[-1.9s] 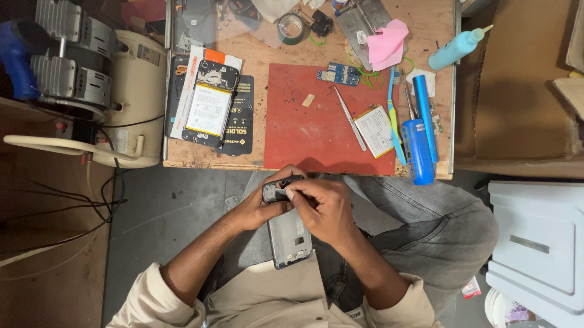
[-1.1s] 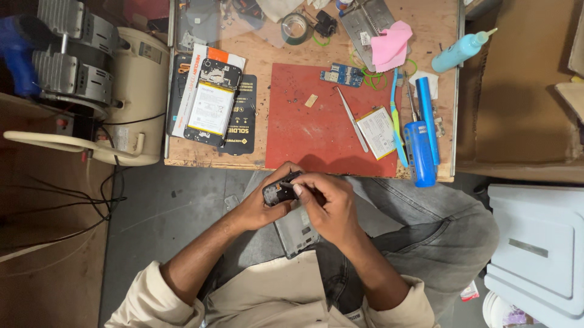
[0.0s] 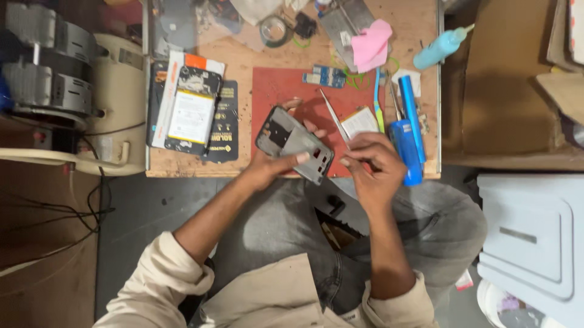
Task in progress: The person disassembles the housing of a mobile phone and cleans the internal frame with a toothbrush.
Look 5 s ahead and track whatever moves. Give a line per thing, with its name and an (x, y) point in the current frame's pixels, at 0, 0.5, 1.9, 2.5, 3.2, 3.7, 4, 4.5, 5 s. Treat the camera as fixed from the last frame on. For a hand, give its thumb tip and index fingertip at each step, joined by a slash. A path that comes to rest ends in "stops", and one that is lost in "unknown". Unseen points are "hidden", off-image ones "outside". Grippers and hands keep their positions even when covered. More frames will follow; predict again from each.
left hand: (309, 155)/(297, 98) (299, 154)/(303, 113) (305, 153)/(307, 123) (303, 151)/(307, 121) (305, 152)/(305, 111) (303, 151)/(304, 112) (304, 152)/(307, 126) (304, 152)/(306, 120) (304, 152)/(306, 120)
right hand: (343, 153)/(351, 151) (287, 127)/(283, 122) (285, 136)/(286, 132) (286, 135)/(287, 132) (284, 139)/(286, 136) stops

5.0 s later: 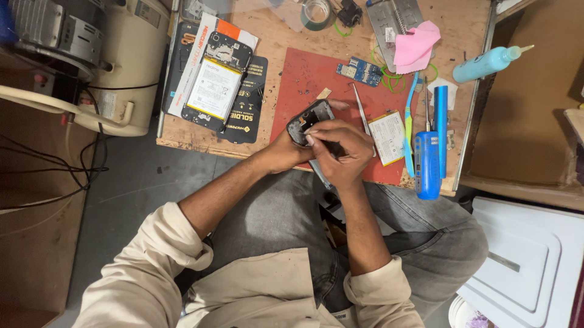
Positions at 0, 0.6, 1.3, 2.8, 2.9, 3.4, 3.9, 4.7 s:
left hand: (324, 150)/(334, 117) (322, 149)/(332, 121) (322, 152)/(334, 120) (328, 159)/(341, 122) (327, 160)/(341, 120) (299, 126)/(344, 107) (279, 94)/(333, 101) (282, 94)/(331, 101)
right hand: (311, 136)/(315, 135) (314, 134)/(318, 134) (317, 129)/(322, 128) (323, 143)/(326, 137) (324, 148)/(325, 141) (334, 149)/(334, 141) (320, 140)/(318, 136) (316, 142)/(316, 141)

